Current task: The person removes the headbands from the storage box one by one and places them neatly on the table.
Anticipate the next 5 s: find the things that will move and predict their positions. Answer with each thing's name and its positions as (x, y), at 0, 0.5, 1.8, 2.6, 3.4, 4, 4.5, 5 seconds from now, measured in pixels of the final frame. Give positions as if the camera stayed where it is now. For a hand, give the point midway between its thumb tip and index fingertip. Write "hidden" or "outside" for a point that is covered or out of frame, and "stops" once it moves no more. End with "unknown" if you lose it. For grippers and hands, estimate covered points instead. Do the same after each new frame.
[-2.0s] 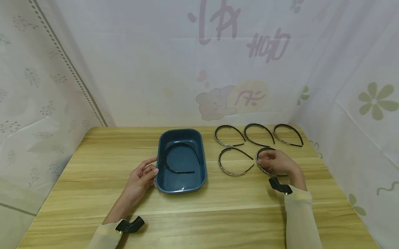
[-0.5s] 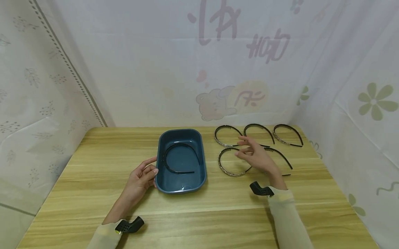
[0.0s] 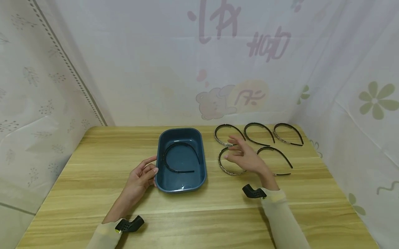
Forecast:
right hand: (222, 145) (209, 151) (177, 151) (162, 150) (160, 157) stops

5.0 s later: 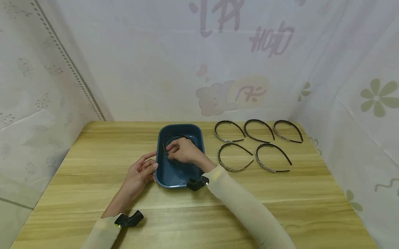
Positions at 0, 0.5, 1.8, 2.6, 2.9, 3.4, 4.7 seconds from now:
black toothed headband with rhinestones: (179, 149) (179, 147) (185, 136) (200, 126) (213, 124) (231, 124) (283, 133)
right hand: (161, 155) (163, 154) (173, 144) (190, 136) (201, 133) (218, 131) (267, 135)

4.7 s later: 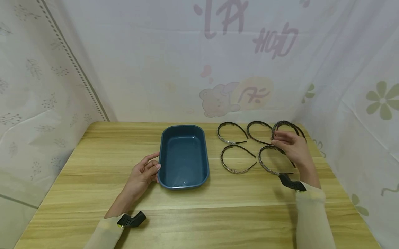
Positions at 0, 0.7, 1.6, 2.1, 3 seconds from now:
black toothed headband with rhinestones: (286, 135) (304, 142) (309, 157) (310, 159) (310, 160)
right hand: (270, 137) (287, 144) (292, 157) (294, 159) (295, 161)

